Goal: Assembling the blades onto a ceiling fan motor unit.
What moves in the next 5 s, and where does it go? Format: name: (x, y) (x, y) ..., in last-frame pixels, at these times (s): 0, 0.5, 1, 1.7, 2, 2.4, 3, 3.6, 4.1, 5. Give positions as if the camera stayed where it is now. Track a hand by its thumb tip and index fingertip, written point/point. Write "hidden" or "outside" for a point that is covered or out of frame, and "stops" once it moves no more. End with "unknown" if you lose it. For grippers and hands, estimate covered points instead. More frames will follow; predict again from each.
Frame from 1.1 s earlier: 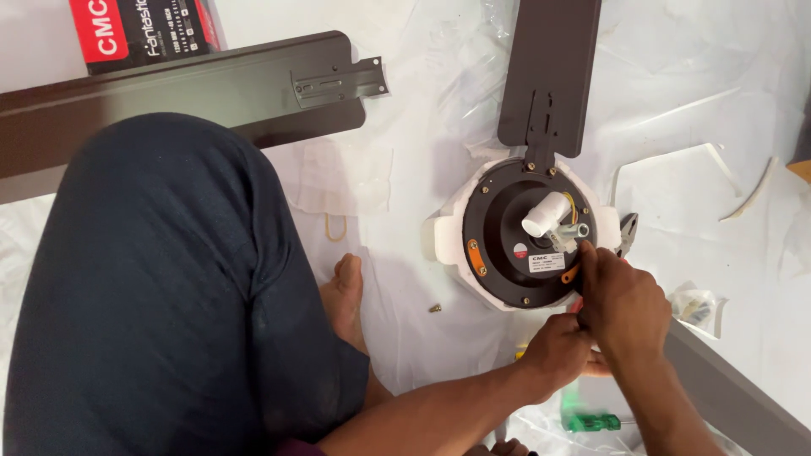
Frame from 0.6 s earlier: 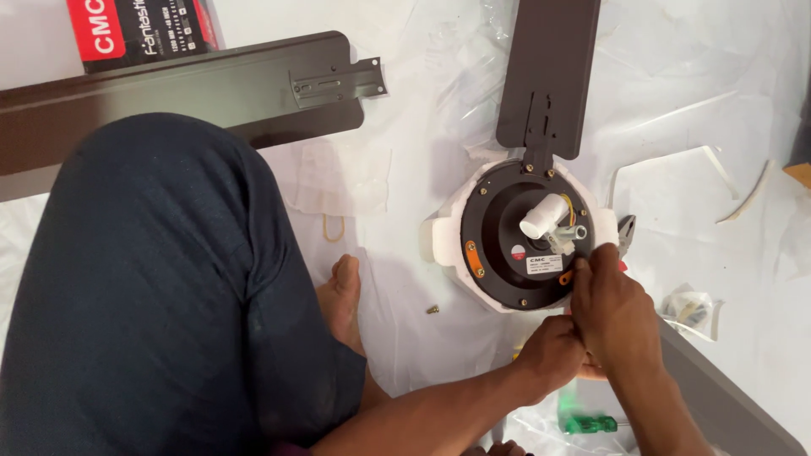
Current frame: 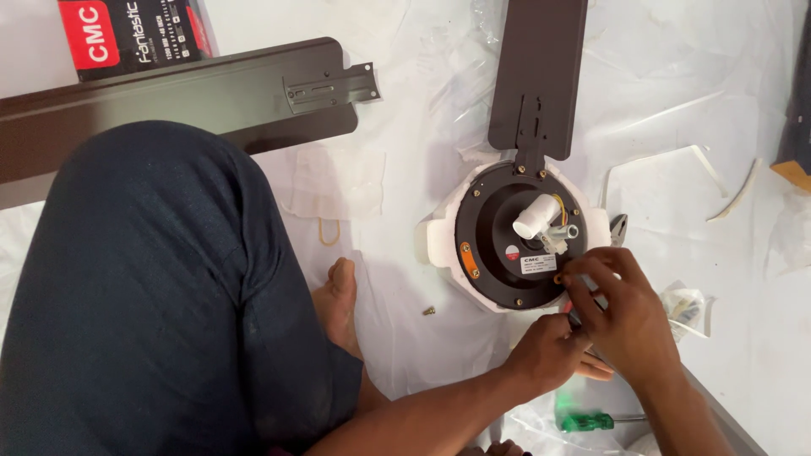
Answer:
dark brown fan blade: (710, 408) (711, 412) (713, 417) (686, 381) (715, 399) (711, 381) (710, 382) (703, 372) (696, 374) (686, 366)
small brass screw: (428, 310) (428, 310) (428, 310) (506, 294) (539, 287) (583, 278) hidden hidden hidden hidden
small brass screw: hidden hidden (572, 266) (590, 260) stops
left hand: (591, 332)/(598, 342) (587, 334)/(599, 343) (584, 330)/(587, 348) (580, 337)/(578, 341) (585, 312)/(595, 329) (590, 315)/(609, 325) (588, 317)/(605, 330) (586, 318)/(600, 332) (584, 315)/(601, 325) (577, 332)/(596, 330)
right hand: (571, 284)/(568, 268) (566, 302)/(562, 280) (590, 297)/(584, 270) (476, 329)/(470, 318) (618, 287)/(619, 274) (593, 286)/(592, 270) (591, 281)/(587, 279) (587, 277)/(581, 275) (580, 277)/(581, 278) (579, 271)/(591, 289)

